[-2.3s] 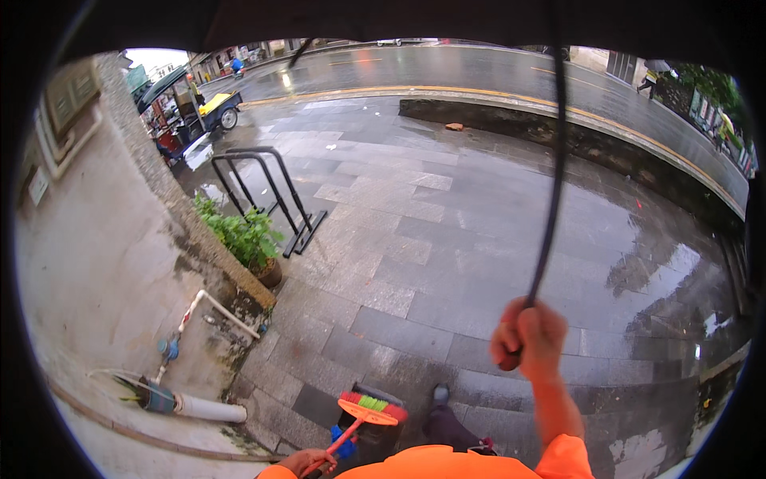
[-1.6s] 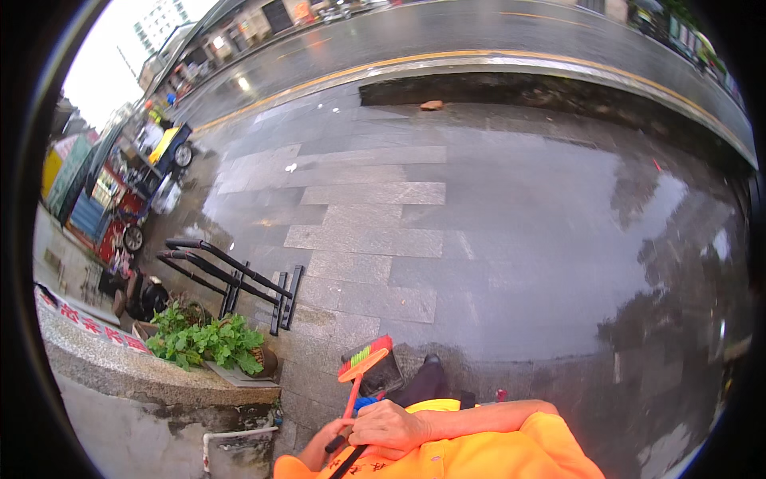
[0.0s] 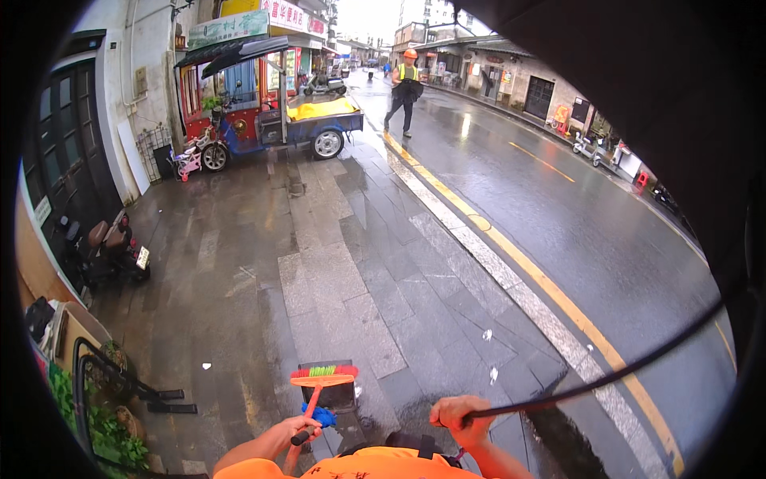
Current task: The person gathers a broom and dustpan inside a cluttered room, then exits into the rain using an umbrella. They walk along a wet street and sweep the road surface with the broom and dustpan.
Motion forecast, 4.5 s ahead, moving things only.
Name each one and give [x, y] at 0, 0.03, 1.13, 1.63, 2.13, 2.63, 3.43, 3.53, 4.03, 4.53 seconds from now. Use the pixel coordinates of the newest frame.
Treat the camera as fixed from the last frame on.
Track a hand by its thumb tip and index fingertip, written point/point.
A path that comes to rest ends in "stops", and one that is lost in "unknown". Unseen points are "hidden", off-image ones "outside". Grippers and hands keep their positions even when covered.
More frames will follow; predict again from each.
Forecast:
black umbrella: [640, 363] [643, 350] [448, 144] [463, 101] [458, 98] [446, 89] [405, 93] [406, 93] [403, 91] [396, 87]
red and green broom with long handle: [312, 405] [314, 395] [380, 168] [394, 134] [396, 114] [398, 112] [399, 101] [398, 101] [392, 93] [392, 91]
black long-handled dustpan with blue cloth: [329, 390] [331, 382] [385, 162] [403, 129] [418, 119] [421, 116] [414, 105] [413, 104] [402, 95] [398, 91]
left hand: [320, 424]/[317, 428] [322, 415]/[319, 419] [388, 171]/[386, 171] [397, 136]/[397, 137] [405, 119]/[406, 120] [404, 115]/[404, 116] [398, 101]/[397, 102] [397, 100]/[396, 101] [394, 94]/[393, 95] [393, 91]/[393, 92]
right hand: [493, 415]/[456, 425] [495, 392]/[460, 404] [431, 147]/[437, 152] [428, 124]/[432, 127] [426, 109]/[428, 113] [418, 102]/[419, 104] [406, 96]/[407, 98] [405, 96]/[407, 98] [399, 93]/[399, 94] [395, 90]/[396, 88]

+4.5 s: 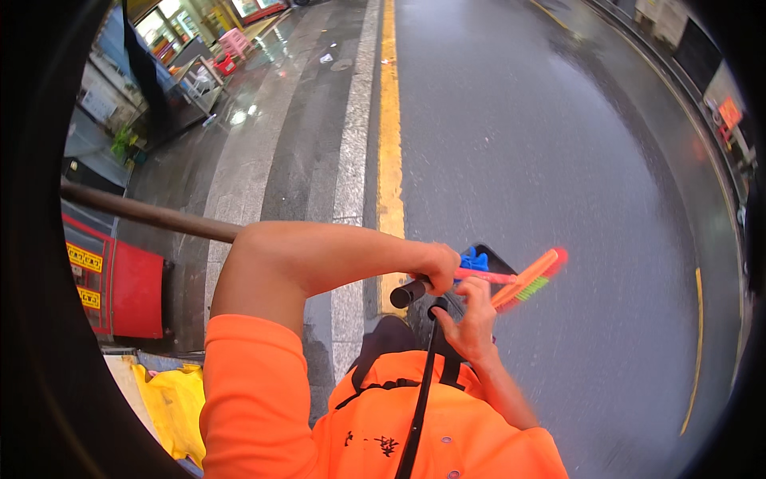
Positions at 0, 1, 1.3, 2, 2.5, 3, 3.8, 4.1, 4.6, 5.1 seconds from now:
black umbrella: [419, 419] [414, 18] outside outside outside outside outside outside outside outside
red and green broom with long handle: [425, 267] [437, 20] [439, 1] outside outside outside outside outside outside outside
black long-handled dustpan with blue cloth: [485, 271] [432, 44] [440, 19] outside outside outside outside outside outside outside
left hand: [432, 283]/[432, 278] [427, 19]/[431, 15] outside outside outside outside outside outside outside outside
right hand: [443, 302]/[462, 280] [438, 35]/[437, 33] [435, 13]/[439, 12] outside outside outside outside outside outside outside

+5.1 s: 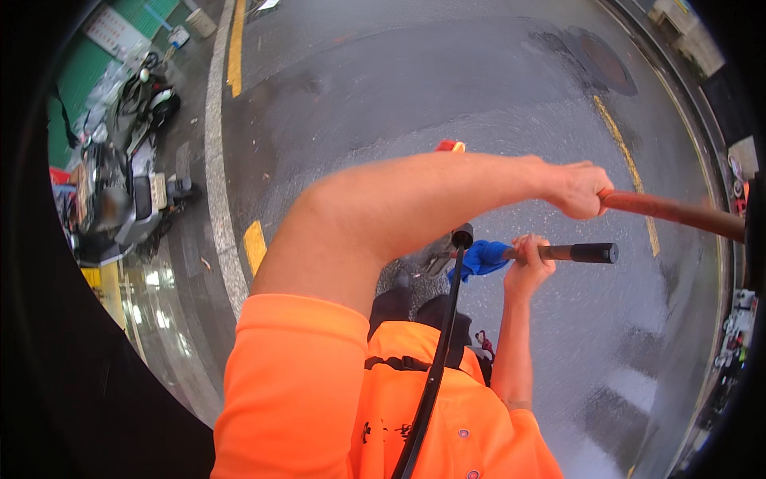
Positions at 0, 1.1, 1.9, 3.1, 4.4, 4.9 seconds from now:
black umbrella: [424, 413] [436, 1] outside outside outside outside
red and green broom with long handle: [604, 198] outside outside outside outside outside
black long-handled dustpan with blue cloth: [433, 254] outside outside outside outside outside
left hand: [590, 208]/[594, 216] outside outside outside outside outside
right hand: [530, 238]/[528, 248] outside outside outside outside outside

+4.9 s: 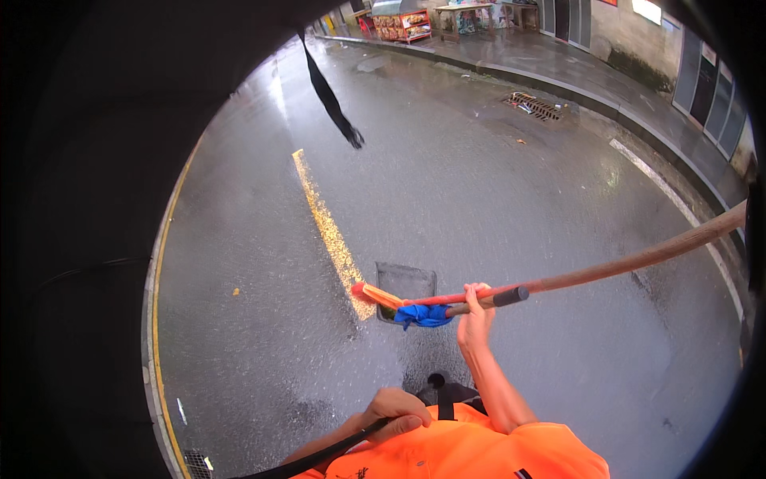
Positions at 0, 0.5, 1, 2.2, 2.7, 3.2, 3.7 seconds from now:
black umbrella: [317, 459] [288, 201] [295, 92] [326, 49] [325, 43] [327, 35] [326, 32]
red and green broom with long handle: [509, 290] [437, 147] [380, 98] [360, 50] [354, 39] [351, 35] [346, 32]
black long-handled dustpan with blue cloth: [406, 291] [357, 167] [335, 110] [336, 59] [334, 46] [334, 41] [333, 38]
left hand: [418, 422]/[422, 424] [352, 174]/[355, 184] [328, 83]/[328, 90] [333, 47]/[334, 48] [333, 41]/[333, 41] [333, 34]/[333, 34] [332, 32]/[330, 33]
right hand: [470, 288]/[478, 288] [404, 157]/[409, 156] [361, 105]/[364, 103] [352, 54]/[354, 53] [351, 41]/[352, 40] [346, 38]/[347, 37] [344, 34]/[345, 33]

